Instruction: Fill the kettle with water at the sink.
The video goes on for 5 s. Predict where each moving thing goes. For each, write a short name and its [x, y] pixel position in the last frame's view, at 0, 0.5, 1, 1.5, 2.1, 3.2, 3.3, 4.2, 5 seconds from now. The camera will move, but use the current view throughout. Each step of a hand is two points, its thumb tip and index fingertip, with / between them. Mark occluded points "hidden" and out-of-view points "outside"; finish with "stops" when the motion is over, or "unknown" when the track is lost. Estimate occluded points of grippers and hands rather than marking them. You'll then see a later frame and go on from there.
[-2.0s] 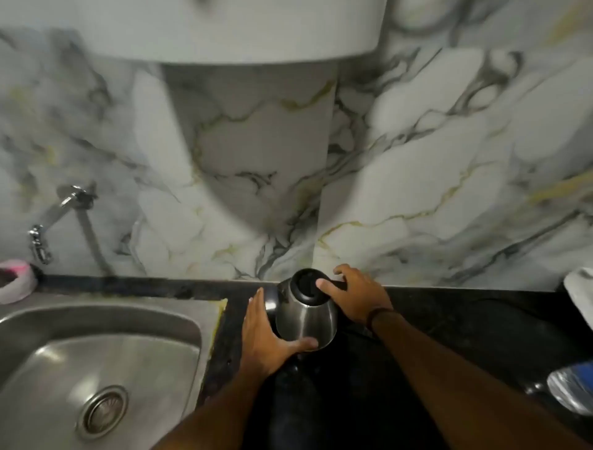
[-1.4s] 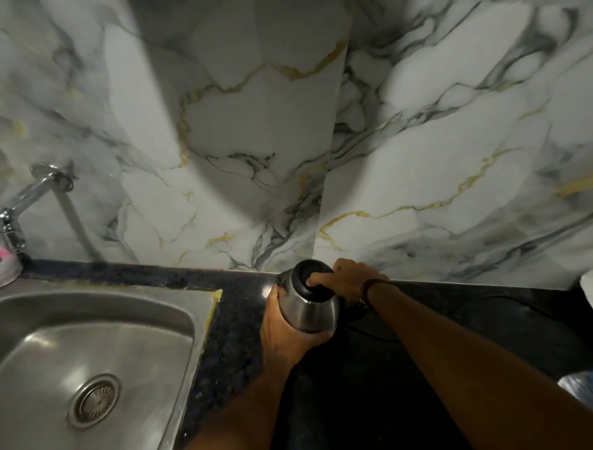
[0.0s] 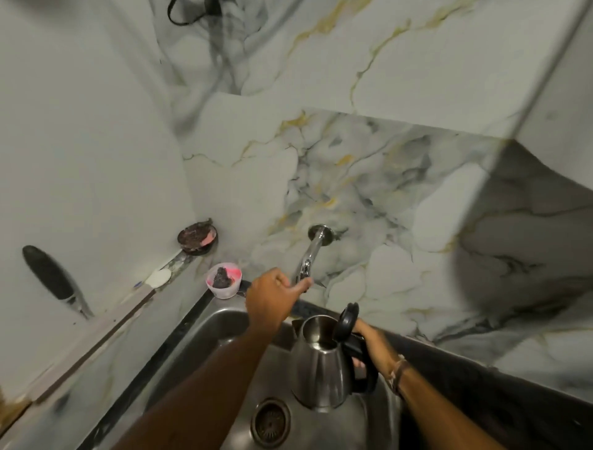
steel electric kettle with black lid and handle: [322, 365] [303, 344] [295, 340] [292, 343] [294, 344] [293, 348] [293, 348] [294, 351] [296, 352]
left hand: [311, 279]/[287, 292] [313, 284]/[297, 289] [310, 291]/[305, 281] stops
right hand: [348, 317]/[337, 340] [328, 300]/[320, 328] [320, 298]/[316, 321] [322, 301]/[314, 322] [323, 302]/[317, 326] [321, 303]/[312, 325] [321, 303]/[312, 327] [320, 306]/[317, 333] [320, 308]/[317, 334]

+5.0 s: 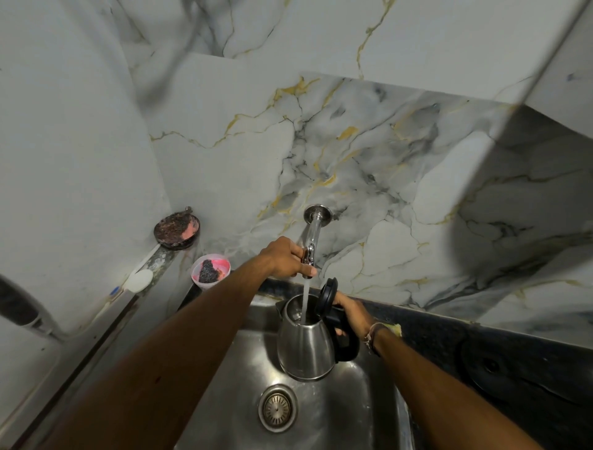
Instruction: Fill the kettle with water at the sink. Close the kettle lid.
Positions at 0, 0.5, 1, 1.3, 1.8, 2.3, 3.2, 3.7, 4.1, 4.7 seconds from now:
steel electric kettle with black lid and handle: [307, 340] [307, 341] [308, 342] [307, 342] [307, 341] [321, 346] [512, 386] [547, 365] [530, 355] [533, 355]
left hand: [315, 276]/[310, 270] [315, 276]/[308, 270] [316, 275]/[310, 268] [315, 276]/[308, 268] [325, 266]/[300, 267] [315, 367]/[276, 312] [536, 437]/[476, 365] [580, 408]/[512, 338] [565, 393]/[493, 334] [560, 391]/[502, 337]
right hand: [328, 292]/[324, 317] [327, 294]/[322, 315] [327, 292]/[321, 317] [326, 292]/[321, 321] [327, 296]/[324, 322] [347, 299]/[340, 333] [526, 355]/[520, 367] [563, 338]/[567, 356] [543, 330]/[545, 348] [542, 331]/[551, 346]

